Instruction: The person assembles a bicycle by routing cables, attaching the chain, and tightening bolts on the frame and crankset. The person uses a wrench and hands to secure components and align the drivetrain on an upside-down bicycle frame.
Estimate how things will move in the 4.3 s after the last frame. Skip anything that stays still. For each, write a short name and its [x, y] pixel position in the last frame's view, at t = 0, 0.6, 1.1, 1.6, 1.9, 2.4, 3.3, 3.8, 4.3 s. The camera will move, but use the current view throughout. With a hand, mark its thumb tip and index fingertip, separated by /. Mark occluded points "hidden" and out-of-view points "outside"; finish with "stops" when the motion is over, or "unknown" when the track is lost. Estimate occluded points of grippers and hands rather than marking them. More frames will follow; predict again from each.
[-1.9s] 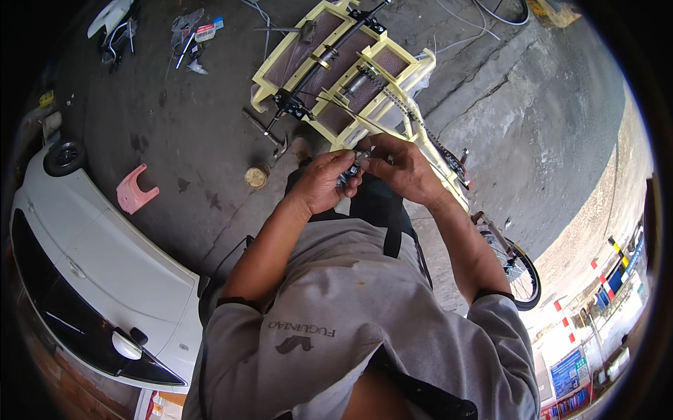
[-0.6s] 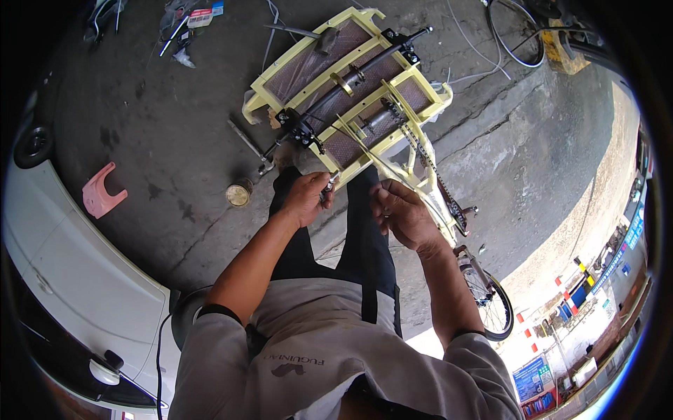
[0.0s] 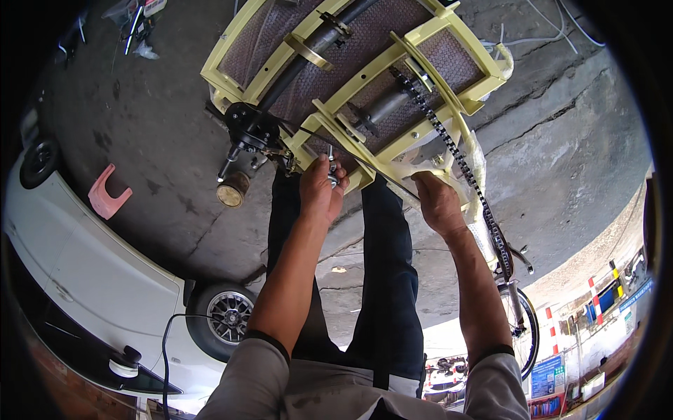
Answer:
handful of silver nuts, bolts and washers: [333, 175] [335, 163] [331, 155] [327, 157] [326, 157] [327, 157] [328, 158] hidden hidden
silver bolt: [330, 153] [326, 139] [325, 128] [322, 134] [318, 132] hidden hidden hidden hidden
left hand: [324, 154]/[334, 154] [320, 141]/[327, 136] [315, 128]/[324, 129] [313, 130]/[322, 133] [311, 130]/[322, 133] [317, 128]/[323, 128] [311, 129]/[321, 129] [324, 127]/[331, 130] [331, 124]/[337, 130]
right hand: [418, 182]/[416, 178] [393, 190]/[411, 193] [395, 198]/[409, 196] [398, 199]/[412, 196] [400, 202]/[414, 199] [403, 206]/[415, 201] [404, 207]/[415, 200] [408, 203]/[419, 200] [408, 199]/[424, 200]

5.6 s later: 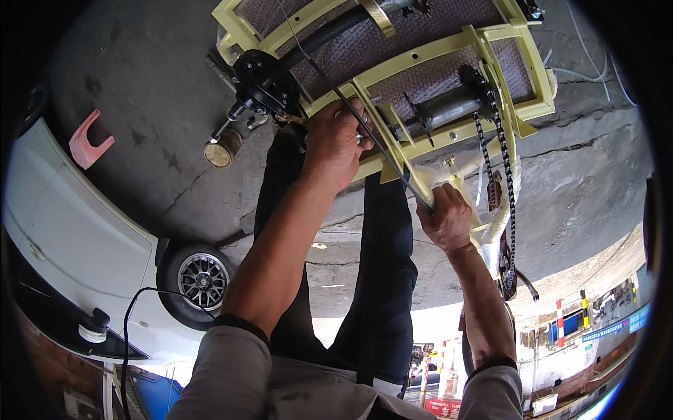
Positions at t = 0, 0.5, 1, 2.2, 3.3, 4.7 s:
handful of silver nuts, bolts and washers: [360, 138] [355, 138] [366, 140] [363, 162] [376, 141] [370, 141]
silver nut: hidden hidden hidden [377, 160] hidden [391, 104]
left hand: [358, 99]/[363, 109] [356, 109]/[360, 106] [358, 111]/[368, 107] [340, 132]/[375, 143] [363, 117]/[378, 114] [359, 117]/[376, 114]
right hand: [422, 204]/[434, 200] [453, 197]/[455, 203] [404, 171]/[396, 164] [379, 189]/[377, 187] [393, 93]/[397, 94] [389, 95]/[402, 99]

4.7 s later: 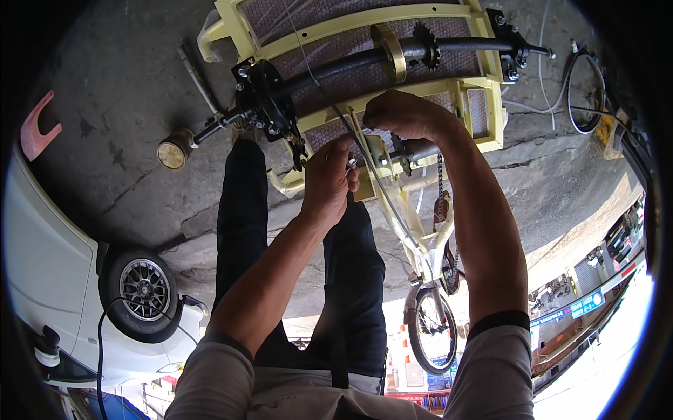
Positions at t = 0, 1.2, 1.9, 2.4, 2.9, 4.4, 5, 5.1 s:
right hand: [369, 122]/[377, 126] [372, 128]/[368, 125] [365, 131]/[371, 130] [384, 125]/[365, 119] [377, 109]/[373, 110] [375, 121]/[368, 120] [377, 130]/[370, 127] [376, 129]/[370, 126]

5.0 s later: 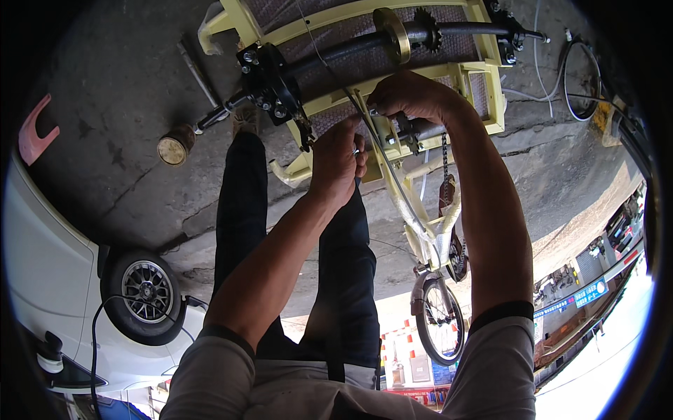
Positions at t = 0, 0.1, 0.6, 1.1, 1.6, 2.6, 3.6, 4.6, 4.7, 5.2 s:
handful of silver nuts, bolts and washers: [356, 151] [356, 152] [357, 152] [356, 153] [324, 147] [345, 151] [348, 151] stops
left hand: [351, 119]/[364, 118] [352, 119]/[366, 117] [352, 119]/[365, 118] [350, 120]/[364, 119] [327, 109]/[337, 120] [344, 117]/[353, 123] [344, 119]/[354, 124] [346, 120]/[360, 120] stops
right hand: [381, 113]/[374, 111] [380, 112]/[374, 110] [378, 112]/[377, 108] [376, 105]/[378, 108] [337, 89]/[338, 91] [369, 94]/[366, 94] [374, 107]/[369, 104] [363, 101]/[374, 111] [367, 101]/[374, 113] [361, 82]/[362, 90]

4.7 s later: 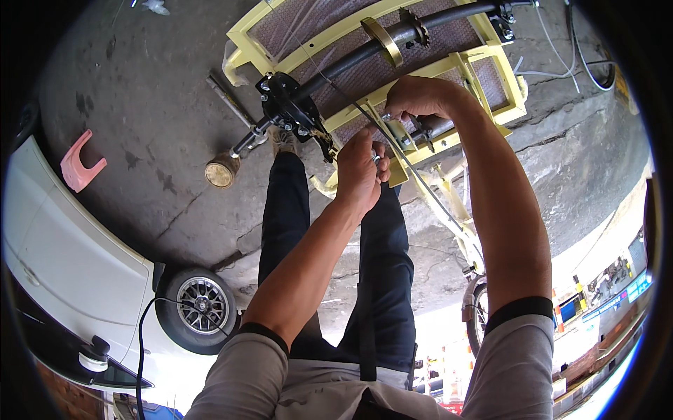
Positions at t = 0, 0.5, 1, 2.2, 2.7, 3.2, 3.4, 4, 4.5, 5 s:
pale yellow tricycle frame: [436, 145] [436, 145] [436, 145] [436, 145] [436, 145] [428, 144] [424, 145] [422, 148] [416, 137] [430, 143]
handful of silver nuts, bolts and washers: [376, 159] [376, 157] [375, 157] [366, 193] hidden hidden hidden hidden hidden hidden
left hand: [364, 129]/[379, 126] [365, 128]/[381, 127] [366, 129]/[378, 131] [372, 166]/[378, 174] [383, 174]/[382, 175] [431, 194]/[420, 195] [428, 204]/[416, 205] [422, 195]/[406, 200] [416, 185]/[405, 181] [423, 193]/[411, 185]
right hand: [383, 108]/[393, 118] [374, 91]/[379, 99] [365, 94]/[390, 110] [503, 219]/[496, 226] [488, 245]/[493, 239] [470, 169]/[472, 164] [464, 156]/[467, 158] [461, 164]/[464, 166] [477, 292]/[475, 292] [483, 249]/[477, 237]

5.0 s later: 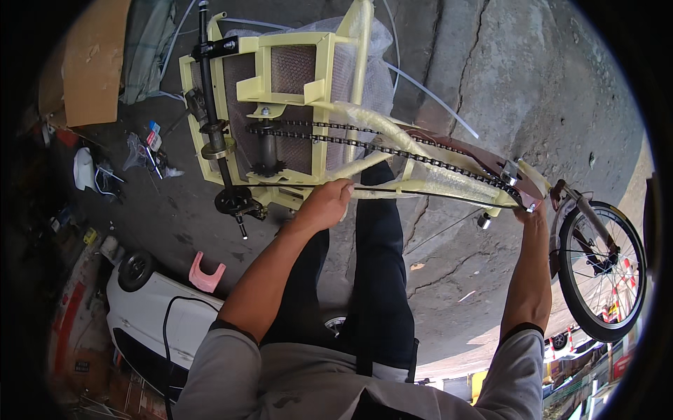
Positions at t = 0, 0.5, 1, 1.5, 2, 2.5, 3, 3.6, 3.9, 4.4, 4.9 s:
pale yellow tricycle frame: [321, 147] [322, 149] [323, 148] [323, 143] [322, 146] [324, 145] [308, 152] stops
handful of silver nuts, bolts and washers: hidden hidden hidden hidden hidden hidden [324, 214] [322, 223] [319, 226] [311, 221] [296, 225]
left hand: [350, 187]/[350, 183] [353, 185]/[347, 194] [355, 185]/[351, 192] [354, 183]/[350, 189] [349, 182]/[345, 189] [350, 181]/[348, 185] [305, 186]/[334, 193] [305, 210]/[324, 207] [302, 211]/[318, 213] [296, 205]/[311, 216] [280, 207]/[295, 214]
right hand: [509, 178]/[500, 167] [502, 200]/[508, 186] [508, 197]/[513, 183] [525, 176]/[518, 167] [529, 180]/[511, 169] [529, 179]/[520, 168] [455, 231]/[450, 231] [330, 238]/[319, 229] [334, 241]/[320, 233] [328, 239]/[311, 229] [306, 240]/[295, 234]

